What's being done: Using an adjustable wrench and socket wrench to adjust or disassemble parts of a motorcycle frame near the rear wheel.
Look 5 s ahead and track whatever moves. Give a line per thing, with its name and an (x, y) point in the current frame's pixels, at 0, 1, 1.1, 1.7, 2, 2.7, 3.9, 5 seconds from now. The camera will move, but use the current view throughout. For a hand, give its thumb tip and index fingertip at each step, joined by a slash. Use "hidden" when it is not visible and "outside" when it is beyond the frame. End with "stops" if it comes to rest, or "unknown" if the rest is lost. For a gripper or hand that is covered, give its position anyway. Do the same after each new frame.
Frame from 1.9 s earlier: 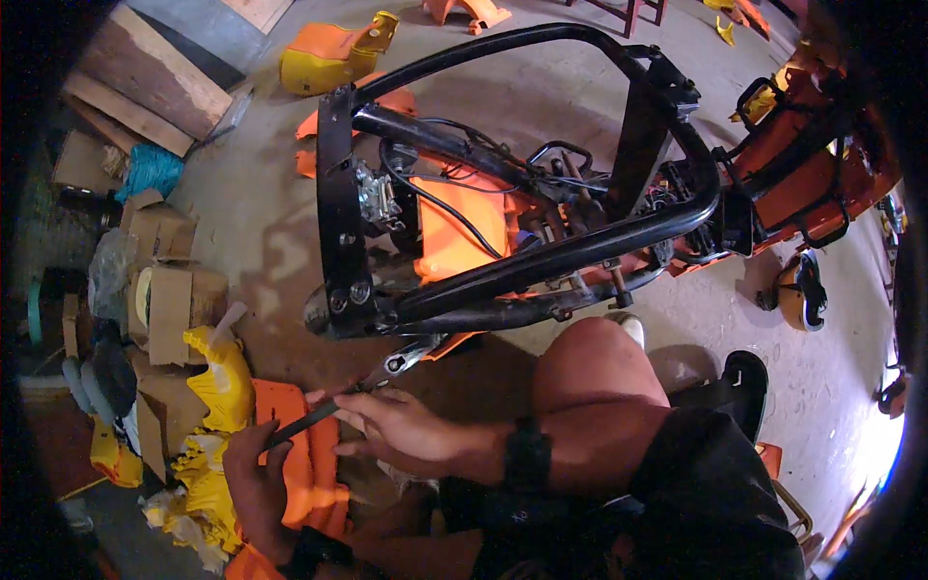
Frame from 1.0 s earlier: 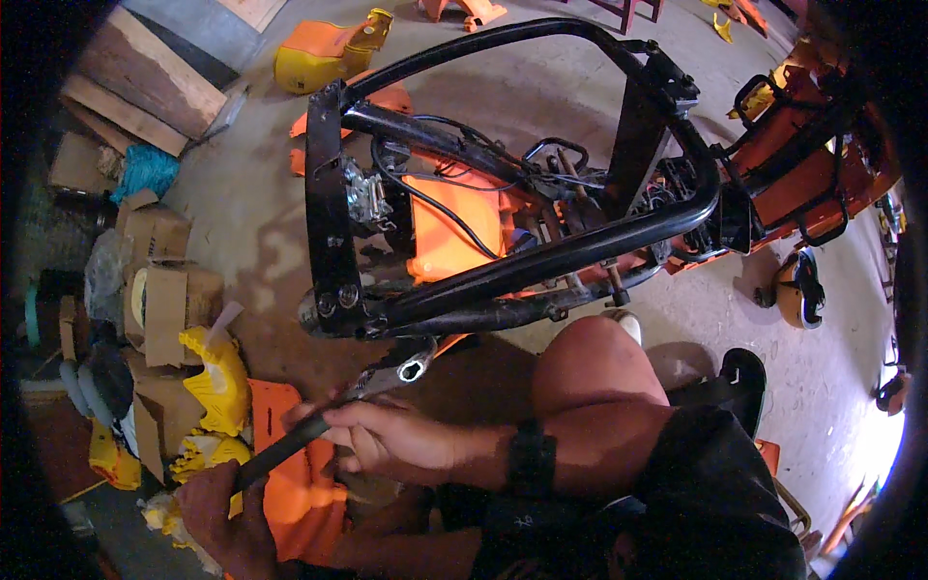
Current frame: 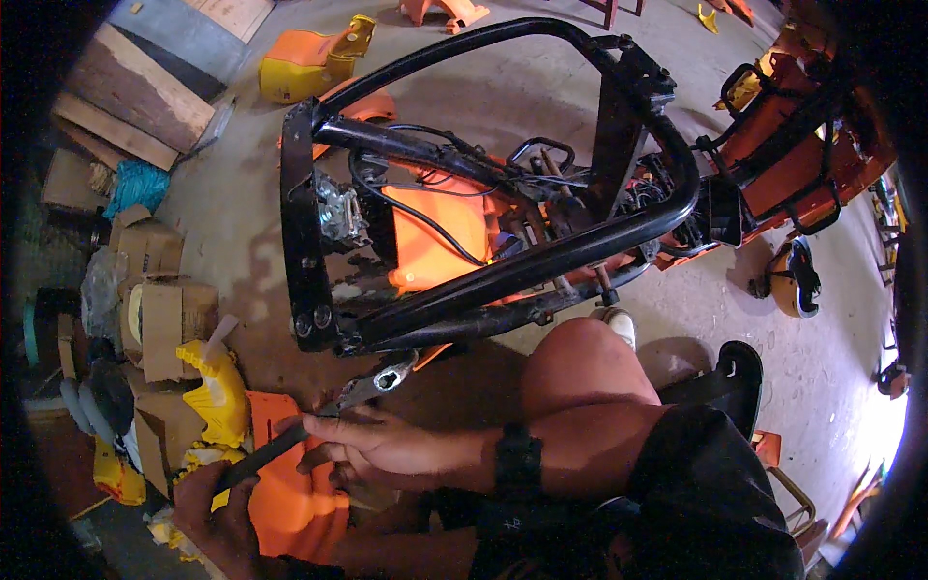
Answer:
large adjustable wrench with black handle: (302, 429) (299, 406) (299, 406) (279, 418) (278, 413) (275, 405) (278, 404) (281, 416)
left hand: (242, 486)/(216, 469) (233, 447)/(216, 433) (230, 449)/(213, 436) (204, 476)/(178, 458) (205, 472)/(176, 450) (206, 454)/(183, 433) (204, 453)/(183, 437) (212, 464)/(192, 455)
right hand: (309, 417)/(292, 423) (311, 393)/(298, 405) (311, 394)/(297, 407) (307, 388)/(272, 409) (299, 382)/(267, 411) (296, 373)/(273, 400) (297, 376)/(286, 404) (299, 388)/(278, 414)

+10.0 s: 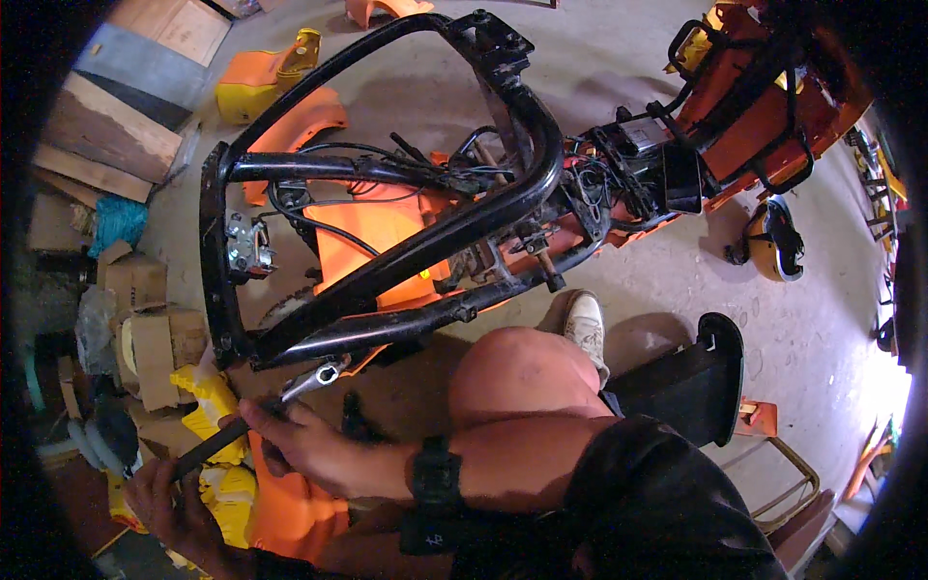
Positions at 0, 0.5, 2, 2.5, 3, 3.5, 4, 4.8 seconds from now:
left hand: (185, 476)/(166, 462) (186, 477)/(170, 462) (182, 478)/(164, 464) (183, 470)/(165, 460) (186, 476)/(168, 463) (174, 470)/(157, 453) (185, 470)/(166, 461) (182, 456)/(157, 443)
right hand: (246, 400)/(240, 429) (248, 399)/(253, 429) (244, 399)/(257, 440) (242, 397)/(254, 433) (243, 399)/(247, 431) (238, 396)/(246, 434) (244, 398)/(244, 430) (265, 437)/(268, 440)

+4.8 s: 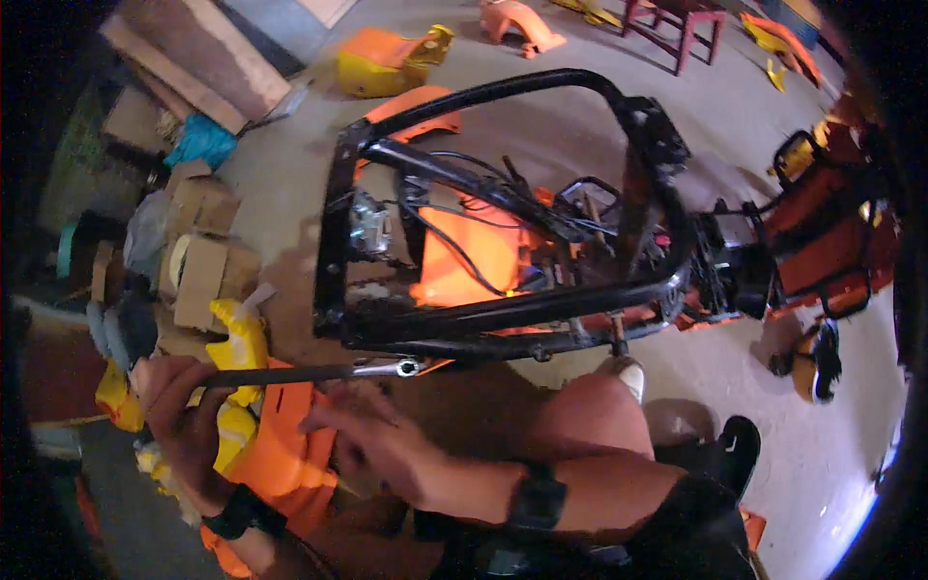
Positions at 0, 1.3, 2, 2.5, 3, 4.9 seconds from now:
large adjustable wrench with black handle: (290, 374) (295, 362) (294, 360) (296, 360) (293, 355) (297, 341)
left hand: (225, 390)/(205, 370) (226, 368)/(204, 347) (225, 370)/(206, 347) (227, 369)/(209, 346) (226, 366)/(206, 344) (268, 354)/(267, 340)
right hand: (323, 403)/(320, 405) (470, 345)/(475, 338) (466, 336)/(472, 332) (469, 339)/(474, 332) (453, 335)/(460, 324) (401, 302)/(416, 319)

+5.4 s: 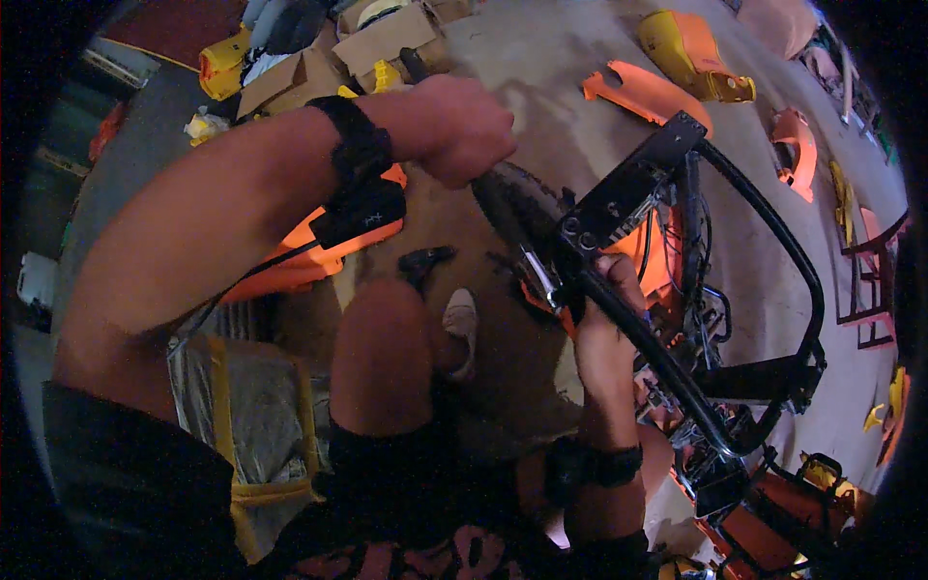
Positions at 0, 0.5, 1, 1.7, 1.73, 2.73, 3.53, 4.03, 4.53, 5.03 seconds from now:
large adjustable wrench with black handle: (480, 180) (482, 176) (489, 175) (461, 205) (461, 209) (474, 207) (467, 224) (481, 210) (445, 240) (438, 235)
left hand: (455, 154)/(463, 147) (461, 156)/(465, 147) (467, 157)/(471, 151) (434, 195)/(433, 185) (436, 193)/(435, 184) (451, 200)/(457, 185) (442, 214)/(436, 192) (464, 194)/(462, 174) (430, 242)/(408, 224) (424, 242)/(406, 213)
right hand: (595, 268)/(591, 280) (611, 253)/(604, 256) (765, 325)/(709, 363) (754, 354)/(688, 413) (756, 356)/(689, 415) (758, 364)/(686, 419) (770, 363)/(697, 409) (769, 383)/(689, 420) (754, 354)/(683, 401) (752, 366)/(678, 409)

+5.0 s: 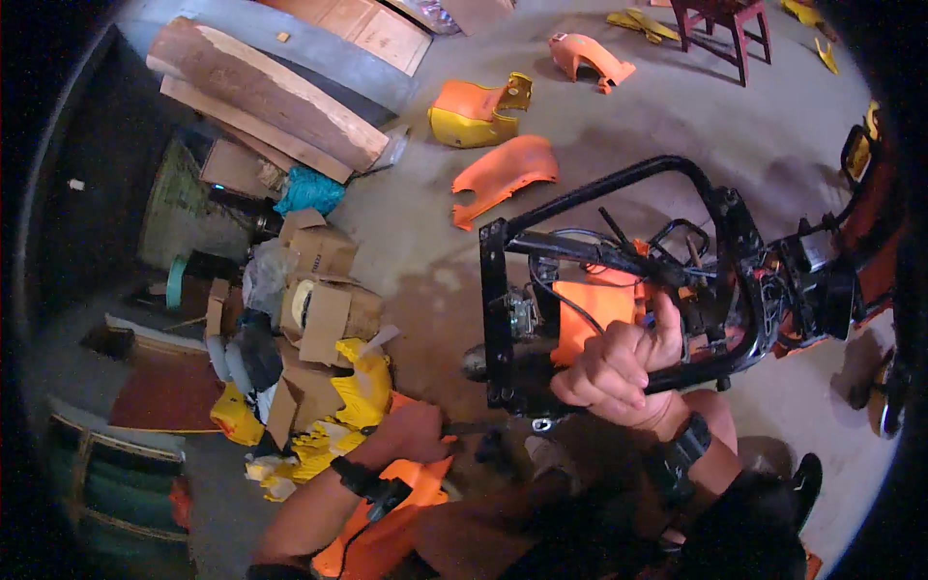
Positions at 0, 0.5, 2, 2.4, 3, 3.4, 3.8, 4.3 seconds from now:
large adjustable wrench with black handle: (461, 429) (458, 433) (446, 434) (464, 450) (485, 467) (491, 490) (525, 499) (543, 496)
left hand: (456, 441)/(432, 435) (460, 450)/(443, 438) (449, 449)/(449, 438) (461, 432)/(457, 429) (470, 459)/(468, 457) (491, 526)/(497, 522) (534, 540)/(524, 545) (552, 544)/(536, 541)
right hand: (667, 285)/(651, 380) (653, 292)/(648, 354) (644, 321)/(638, 401) (710, 270)/(694, 354) (693, 270)/(671, 369) (660, 269)/(633, 373) (658, 286)/(635, 361) (575, 430)/(579, 442)

